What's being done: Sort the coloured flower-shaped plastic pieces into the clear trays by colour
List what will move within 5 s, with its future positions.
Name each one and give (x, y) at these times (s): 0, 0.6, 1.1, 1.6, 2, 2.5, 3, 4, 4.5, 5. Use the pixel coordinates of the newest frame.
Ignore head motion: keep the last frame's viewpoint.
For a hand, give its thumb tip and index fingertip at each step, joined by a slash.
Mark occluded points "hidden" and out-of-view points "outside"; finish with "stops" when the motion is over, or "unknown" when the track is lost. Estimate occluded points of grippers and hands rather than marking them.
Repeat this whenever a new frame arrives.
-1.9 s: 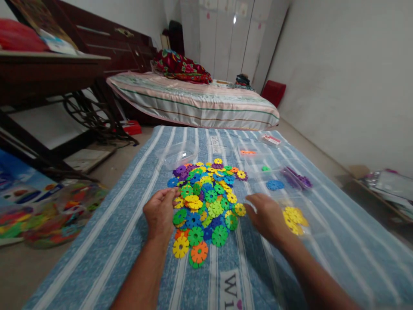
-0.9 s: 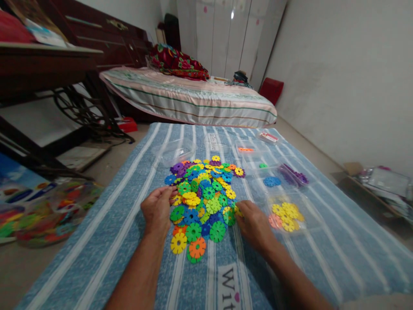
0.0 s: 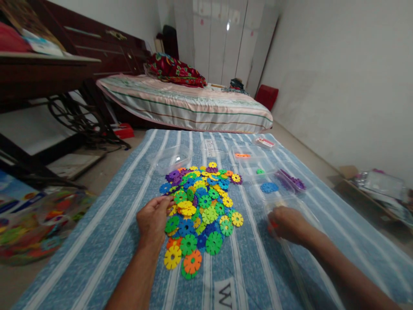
orange flower piece: (273, 226) (268, 166) hidden hidden hidden hidden hidden hidden hidden hidden
green flower piece: (226, 226) (226, 226) (226, 226) (226, 226) (226, 226) (226, 226) (228, 227) (251, 169) hidden hidden
right hand: (277, 227)/(276, 231) (268, 165)/(272, 167) (244, 179)/(243, 180) (237, 220)/(239, 220) (240, 217)/(235, 210) (278, 207)/(275, 208) (236, 226)/(234, 228) (256, 174)/(254, 177) (233, 222)/(234, 222) (242, 213)/(241, 220)

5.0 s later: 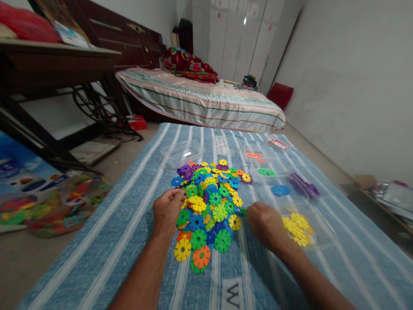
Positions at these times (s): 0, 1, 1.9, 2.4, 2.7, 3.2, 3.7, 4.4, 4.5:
yellow flower piece: (237, 201) (238, 201) (302, 222) hidden hidden hidden hidden hidden hidden
yellow flower piece: (235, 222) (235, 222) (235, 222) (235, 222) (234, 221) (240, 219) (312, 240) hidden hidden
right hand: (252, 212)/(250, 220) (238, 209)/(240, 203) (290, 212)/(290, 215) (239, 231)/(237, 230) (234, 227)/(235, 222) (248, 222)/(242, 226) (297, 225)/(295, 225) (225, 250)/(227, 231) (225, 249)/(227, 232)

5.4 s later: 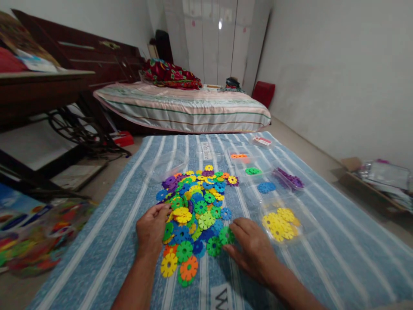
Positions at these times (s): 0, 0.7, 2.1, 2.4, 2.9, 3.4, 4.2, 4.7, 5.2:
green flower piece: (226, 235) (214, 250) (214, 250) hidden hidden hidden hidden hidden hidden
purple flower piece: hidden hidden hidden hidden hidden hidden (187, 203) (212, 213) hidden
left hand: (169, 206)/(168, 206) (168, 210)/(169, 210) (194, 237)/(190, 223) (207, 234)/(207, 219) (211, 226)/(215, 217) (191, 211)/(189, 201) (186, 206)/(185, 209) (201, 214)/(203, 214) (160, 210)/(154, 207)
right hand: (230, 239)/(229, 230) (219, 227)/(217, 222) (224, 221)/(221, 218) (225, 221)/(221, 218) (225, 219)/(220, 218) (225, 218)/(220, 218) (225, 216)/(220, 216) (218, 213)/(215, 220) (268, 178)/(267, 179)

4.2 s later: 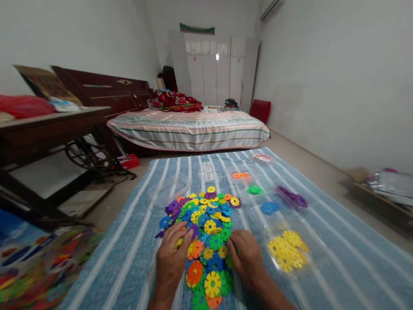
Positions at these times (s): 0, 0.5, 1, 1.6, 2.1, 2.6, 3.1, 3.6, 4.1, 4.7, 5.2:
purple flower piece: (192, 230) (217, 241) hidden hidden hidden hidden hidden hidden hidden hidden hidden
blue flower piece: hidden hidden hidden hidden hidden hidden (195, 236) (261, 202) hidden hidden hidden
left hand: (192, 233)/(191, 236) (207, 243)/(209, 242) (166, 237)/(161, 233) (181, 239)/(179, 231) (179, 239)/(179, 240) (182, 242)/(184, 234) (188, 242)/(190, 234) (179, 238)/(181, 239) (179, 238)/(182, 240) (172, 238)/(175, 237) (173, 238)/(177, 239)
right hand: (231, 243)/(226, 243) (223, 241)/(221, 249) (271, 199)/(271, 199) (218, 248)/(219, 239) (217, 258)/(216, 249) (216, 243)/(213, 235) (203, 233)/(200, 235) (265, 206)/(263, 204) (267, 220)/(265, 215) (184, 267)/(186, 263) (193, 253)/(192, 250)

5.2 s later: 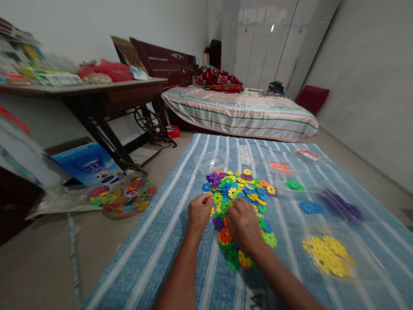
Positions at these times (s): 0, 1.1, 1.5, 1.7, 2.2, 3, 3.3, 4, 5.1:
purple flower piece: (219, 223) (335, 193) hidden hidden hidden hidden hidden hidden hidden
purple flower piece: hidden hidden hidden hidden (250, 193) (253, 195) (322, 181) hidden hidden
left hand: (212, 198)/(214, 199) (206, 192)/(206, 192) (206, 181)/(205, 181) (206, 182)/(206, 181) (208, 183)/(208, 182) stops
right hand: (228, 214)/(226, 212) (339, 193)/(336, 197) (256, 193)/(257, 190) (257, 187)/(260, 183) (248, 206)/(240, 201) (259, 196)/(255, 198) (326, 182)/(327, 184) (227, 190)/(231, 184) (246, 179)/(244, 181)

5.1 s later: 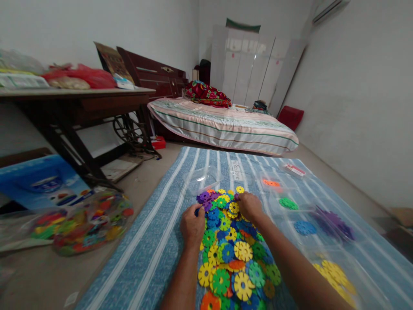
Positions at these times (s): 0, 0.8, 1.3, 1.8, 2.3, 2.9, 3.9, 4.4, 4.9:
purple flower piece: (237, 197) (337, 209) hidden hidden hidden hidden hidden hidden hidden
purple flower piece: hidden hidden hidden hidden (242, 234) (314, 206) hidden hidden hidden
right hand: (242, 199)/(239, 202) (329, 205)/(328, 205) (234, 220)/(238, 216) (237, 218)/(239, 223) (247, 221)/(253, 238) (316, 198)/(318, 210) (223, 230)/(226, 228) (231, 206)/(231, 208) (233, 214)/(232, 220)

